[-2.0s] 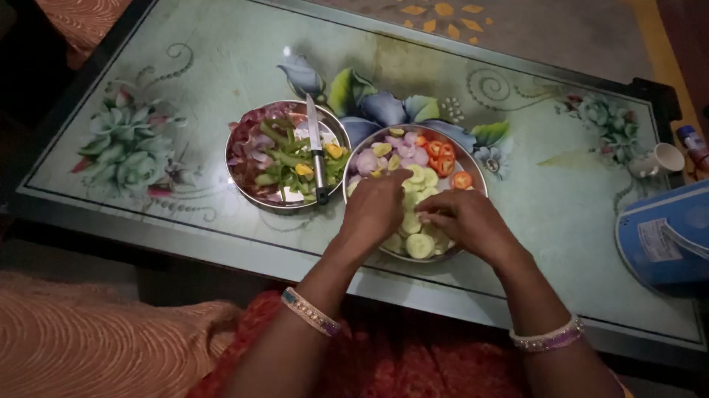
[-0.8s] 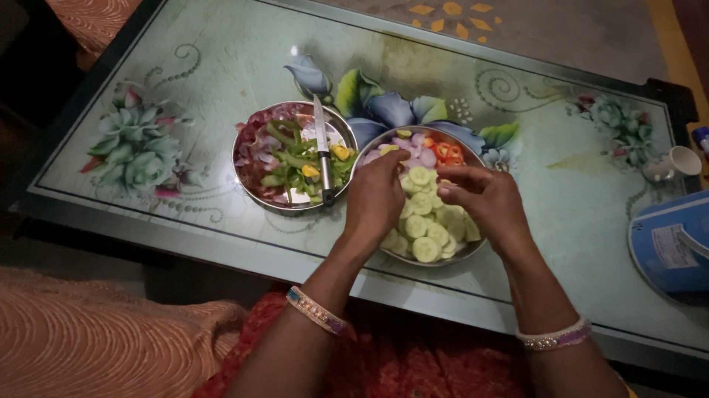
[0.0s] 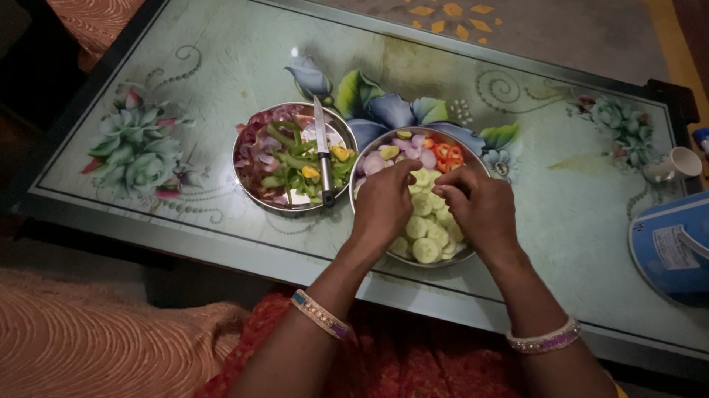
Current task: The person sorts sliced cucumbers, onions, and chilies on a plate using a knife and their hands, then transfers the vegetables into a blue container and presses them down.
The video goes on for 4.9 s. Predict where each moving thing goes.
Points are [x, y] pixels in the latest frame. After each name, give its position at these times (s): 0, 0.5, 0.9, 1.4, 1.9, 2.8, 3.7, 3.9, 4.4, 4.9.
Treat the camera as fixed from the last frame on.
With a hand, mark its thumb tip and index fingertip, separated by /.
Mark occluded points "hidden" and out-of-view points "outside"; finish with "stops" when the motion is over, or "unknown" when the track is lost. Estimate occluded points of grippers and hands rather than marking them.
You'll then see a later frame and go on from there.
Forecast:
knife with black and silver handle: [322, 151] [322, 151] [322, 151] [322, 151] [322, 151] [322, 151] [322, 151] [322, 151] [328, 144] [351, 134]
left hand: [403, 183]/[417, 163] [412, 181]/[421, 164] [410, 180]/[420, 164] [409, 178]/[420, 162] [400, 190]/[410, 171] [351, 154]/[353, 126] [274, 113]/[280, 102] [279, 115]/[283, 106] [297, 125]/[298, 110] [299, 126]/[297, 109]
right hand: [439, 187]/[441, 180] [432, 205]/[432, 185] [448, 189]/[437, 174] [453, 187]/[441, 174] [436, 193]/[441, 187] [432, 174]/[434, 167] [342, 127]/[340, 116] [317, 143]/[325, 138] [320, 158]/[328, 142] [342, 167]/[348, 134]

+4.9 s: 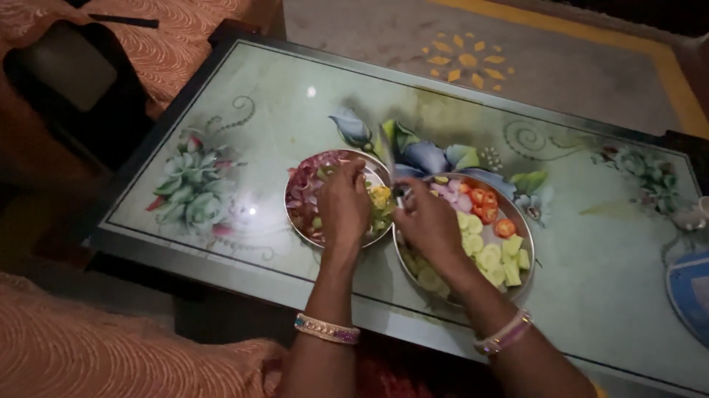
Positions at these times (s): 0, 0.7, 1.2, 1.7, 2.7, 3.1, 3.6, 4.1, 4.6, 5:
knife with black and silver handle: [395, 182] [507, 237] [509, 238] [503, 244] [458, 209] [450, 201] [452, 202] [463, 210] [465, 214] [471, 219]
red tomato slice: [504, 228] [504, 228] [504, 228] [504, 228] [504, 228] [500, 230] [502, 232] [504, 233] [497, 221] [489, 205]
left hand: [361, 176]/[360, 161] [459, 221]/[463, 210] [470, 225]/[473, 213] [442, 201]/[446, 190] [475, 231]/[454, 192] [468, 221]/[443, 183] [470, 223]/[445, 184] [480, 235]/[458, 189] [479, 237]/[458, 192] [482, 242]/[459, 194]
right hand: [395, 212]/[400, 182] [509, 253]/[510, 229] [510, 241]/[501, 236] [515, 252]/[510, 237] [510, 231]/[511, 221] [485, 234]/[500, 219] [486, 226]/[494, 222] [508, 234]/[507, 225] [502, 223]/[507, 220] [492, 201]/[490, 205]

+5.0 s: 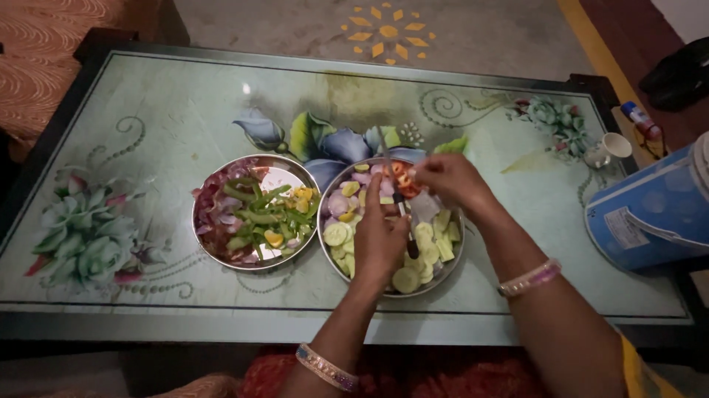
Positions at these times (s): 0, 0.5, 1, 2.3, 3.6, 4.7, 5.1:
knife with black and silver handle: [398, 195] [431, 216] [423, 223] [417, 220] [411, 220] hidden hidden
small lemon wedge: [347, 217] [347, 217] [347, 217] [347, 217] hidden hidden [347, 200]
left hand: [406, 220]/[375, 174] [438, 244]/[406, 186] [369, 207]/[349, 173] [329, 208]/[330, 165] [334, 209]/[335, 164] [323, 188]/[310, 145] [324, 197]/[316, 152]
right hand: [411, 173]/[411, 177] [434, 215]/[434, 222] [423, 224]/[425, 223] [417, 224]/[416, 215] [409, 226]/[407, 214] [354, 214]/[351, 201] [352, 204]/[354, 193]

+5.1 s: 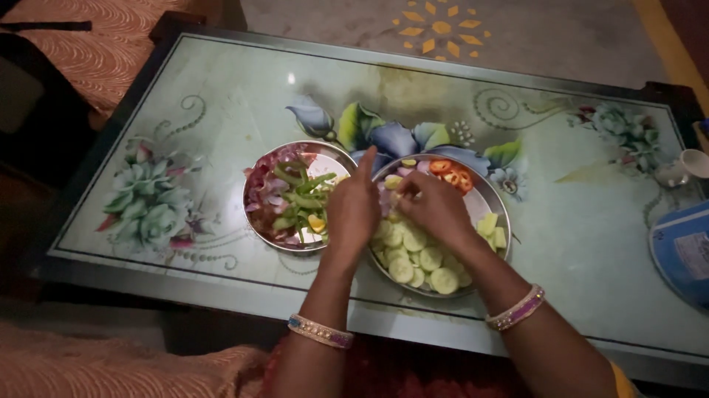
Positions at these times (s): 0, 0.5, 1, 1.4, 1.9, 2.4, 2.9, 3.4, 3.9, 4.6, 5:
small lemon wedge: [395, 198] [397, 175] [407, 183] [489, 197] [478, 205] stops
small lemon wedge: [408, 195] [408, 195] [408, 195] [408, 195] [408, 195] [407, 189] [471, 203] [481, 198] stops
left hand: [373, 193]/[370, 147] [372, 200]/[375, 158] [403, 186]/[389, 157] [424, 204]/[428, 187] [376, 185]/[387, 175] [366, 182]/[376, 171] [370, 181]/[380, 169] [371, 183]/[383, 172] [369, 183]/[379, 171] [366, 181]/[376, 168] [371, 181]/[383, 169]
right hand: [399, 202]/[401, 191] [406, 173]/[407, 165] [407, 183]/[413, 177] [493, 199]/[497, 192] [481, 200]/[482, 193] [405, 200]/[407, 180] [474, 199]/[472, 181] [486, 200]/[485, 191] [481, 201]/[480, 195] [410, 171]/[415, 161] [407, 163]/[412, 153]

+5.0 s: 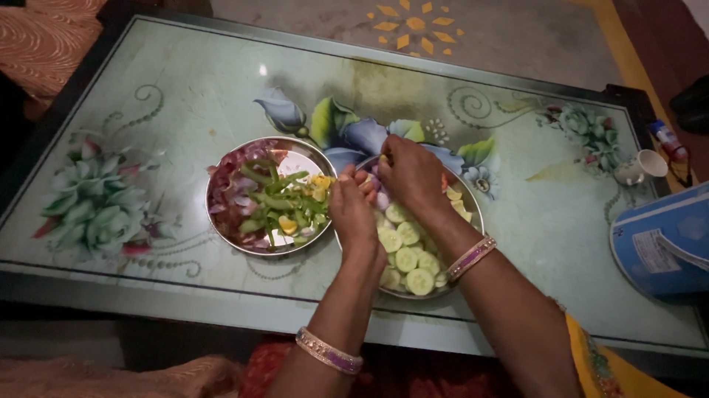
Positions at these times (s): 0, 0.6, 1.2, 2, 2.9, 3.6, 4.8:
small lemon wedge: [384, 159] [389, 173] [421, 197] [427, 197] [433, 186] hidden [438, 209]
left hand: [343, 179]/[356, 167] [368, 175]/[370, 163] [412, 198]/[402, 165] [422, 200]/[403, 156] [386, 187]/[353, 144] [287, 186]/[232, 154] [353, 181]/[369, 173]
right hand: [380, 161]/[385, 151] [389, 177]/[394, 165] [425, 210]/[426, 193] [433, 207]/[443, 177] [433, 196]/[437, 172] [325, 186]/[306, 165] [444, 213]/[446, 204]

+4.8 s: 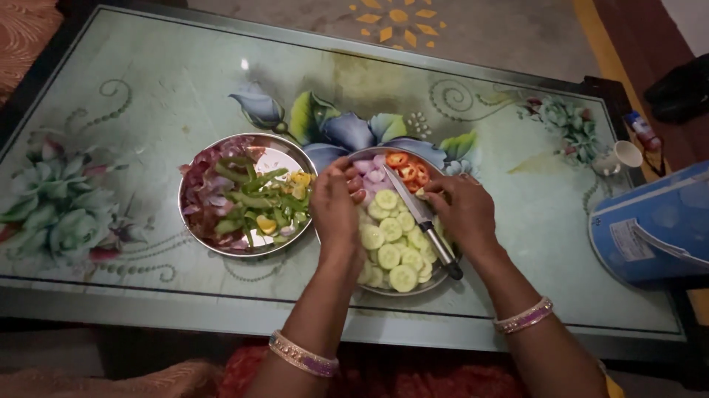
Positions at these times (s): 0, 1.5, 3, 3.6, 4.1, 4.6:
left hand: [335, 167]/[351, 159] [386, 175]/[397, 163] [375, 173]/[376, 161] [313, 164]/[315, 151] [295, 157]/[297, 141] [298, 155]/[310, 143]
right hand: [428, 198]/[430, 189] [415, 194]/[405, 190] [463, 193]/[463, 185] [435, 200]/[436, 192] [343, 178]/[352, 165] [361, 171]/[363, 154]

